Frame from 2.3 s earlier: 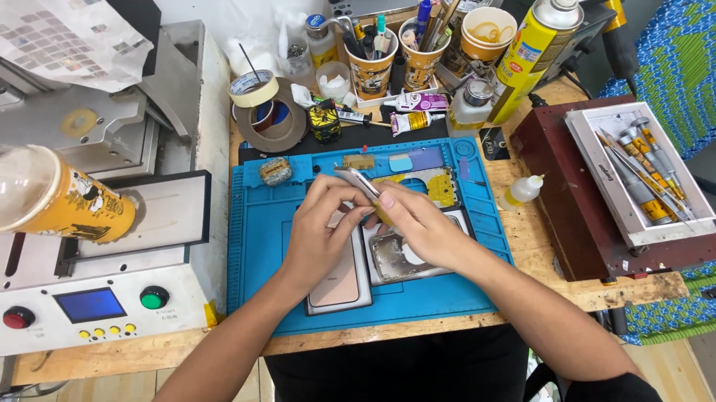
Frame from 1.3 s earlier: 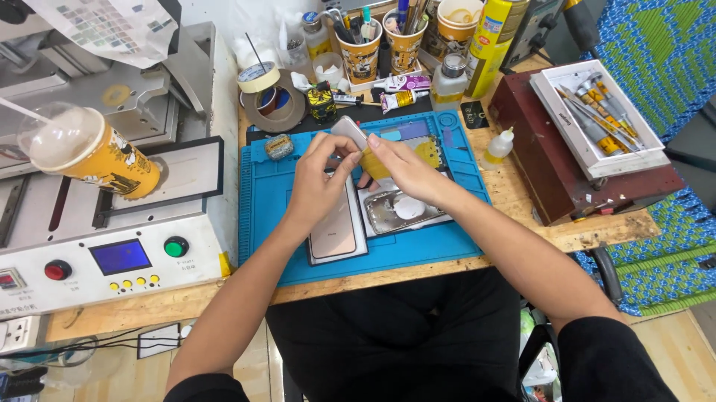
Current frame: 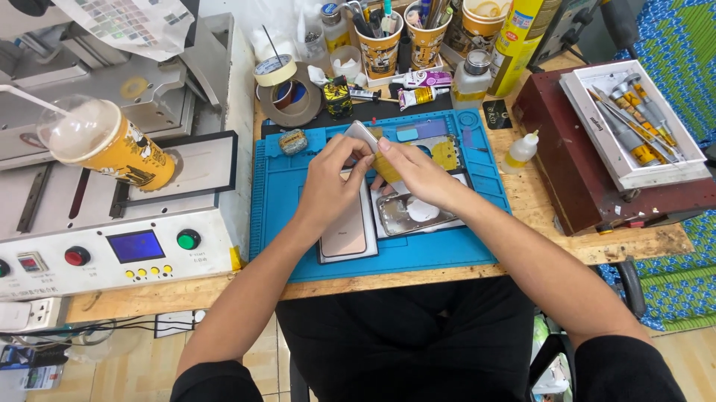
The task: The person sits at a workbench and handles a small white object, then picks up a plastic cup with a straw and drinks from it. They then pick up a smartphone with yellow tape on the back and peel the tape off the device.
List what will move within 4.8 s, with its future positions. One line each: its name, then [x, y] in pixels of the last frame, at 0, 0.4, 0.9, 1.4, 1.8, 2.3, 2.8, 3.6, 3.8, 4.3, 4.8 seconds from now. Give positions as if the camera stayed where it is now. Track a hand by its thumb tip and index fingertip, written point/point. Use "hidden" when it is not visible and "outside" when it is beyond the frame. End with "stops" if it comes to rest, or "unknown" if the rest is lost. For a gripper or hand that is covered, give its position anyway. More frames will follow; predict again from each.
white smartphone with yellow wrapping: [378, 154] [381, 155] [381, 155] [378, 149] [377, 152] [371, 159] [389, 146] [389, 143] [389, 142] [392, 139] [388, 145]
thin yellow rubber band: hidden hidden hidden [371, 161] [352, 172] [330, 144] [331, 127] [371, 146] [367, 144] [362, 143] [339, 124]
left hand: [371, 156]/[370, 156] [370, 155]/[370, 157] [366, 152]/[366, 156] [378, 167]/[375, 169] [359, 148]/[370, 149] [321, 126]/[334, 130] [309, 123]/[318, 129] [370, 147]/[362, 141] [361, 144]/[356, 140] [355, 144]/[352, 141] [329, 124]/[326, 122]
right hand: [370, 142]/[359, 150] [382, 136]/[364, 154] [385, 130]/[366, 149] [387, 135]/[361, 123] [377, 134]/[356, 157] [377, 142]/[359, 153] [407, 116]/[356, 135] [399, 112]/[374, 137] [401, 112]/[365, 136] [411, 108]/[365, 128] [405, 113]/[359, 140]

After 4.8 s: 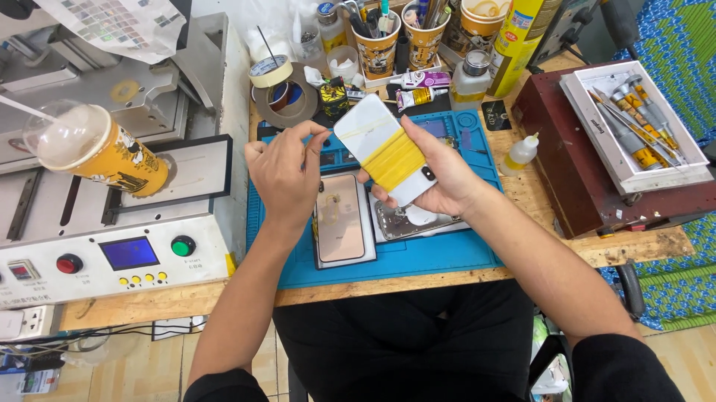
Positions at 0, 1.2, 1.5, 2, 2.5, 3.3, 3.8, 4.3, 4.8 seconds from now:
white smartphone with yellow wrapping: [385, 151] [396, 137] [392, 140] [378, 158] [377, 160] stops
thin yellow rubber band: [333, 133] [356, 213] [347, 231] stops
left hand: [324, 129]/[321, 127] [352, 201]/[352, 202] [315, 132]/[325, 131] [365, 161]/[366, 156] [363, 162]/[363, 163] [365, 165]/[367, 163] stops
right hand: [402, 118]/[355, 144] [416, 108]/[364, 130] [411, 112]/[362, 132] [391, 139]/[365, 164] [374, 144]/[362, 163] [375, 147]/[359, 162] [387, 141]/[364, 171] [378, 148]/[360, 162] [378, 148]/[360, 162]

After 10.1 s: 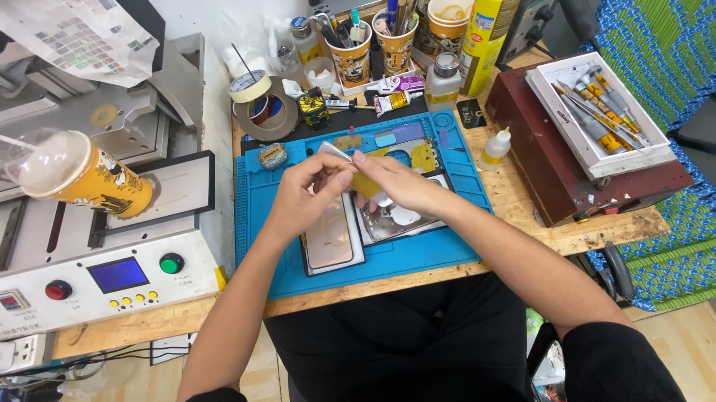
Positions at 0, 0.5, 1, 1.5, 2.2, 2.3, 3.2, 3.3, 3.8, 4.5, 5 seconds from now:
white smartphone with yellow wrapping: [357, 175] [350, 181] [358, 198] [374, 147] [370, 149] [368, 153] [363, 161] [359, 167] [356, 169] [355, 168] [355, 156]
thin yellow rubber band: [350, 166] [295, 149] [205, 134] [347, 165] [321, 191] [319, 200] [319, 220] stops
left hand: [353, 175]/[354, 168] [266, 130]/[283, 128] [210, 134]/[228, 125] [336, 168]/[338, 194] [325, 171]/[335, 183] [324, 179]/[331, 186] [332, 164]/[325, 159] [348, 165]/[337, 157] [347, 167]/[342, 164] [346, 168]/[342, 169] [353, 171]/[351, 172]
right hand: [357, 151]/[339, 179] [353, 154]/[334, 188] [349, 164]/[342, 194] [382, 117]/[355, 140] [376, 121]/[351, 144] [374, 125]/[351, 146] [365, 132]/[342, 158] [360, 141]/[341, 167] [342, 151]/[340, 163] [357, 153]/[342, 166] [353, 143]/[342, 149]

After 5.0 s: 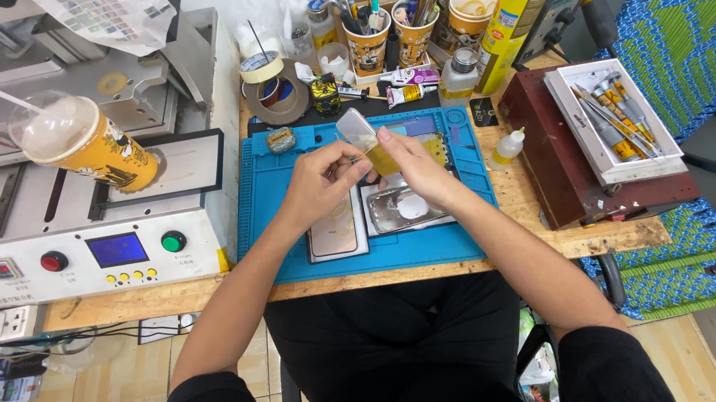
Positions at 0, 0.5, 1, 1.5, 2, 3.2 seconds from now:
white smartphone with yellow wrapping: [370, 145] [367, 160] [374, 152] [375, 151] [376, 151] [372, 156]
thin yellow rubber band: [361, 156] [273, 125] [309, 142] [333, 155] [334, 205] [339, 213]
left hand: [368, 160]/[365, 161] [265, 108]/[286, 107] [320, 128]/[313, 154] [335, 150]/[335, 166] [338, 211]/[346, 206] [370, 166]/[365, 155]
right hand: [371, 132]/[356, 138] [376, 138]/[350, 157] [381, 127]/[358, 147] [382, 126]/[358, 145] [383, 124]/[358, 146] [378, 132]/[359, 149]

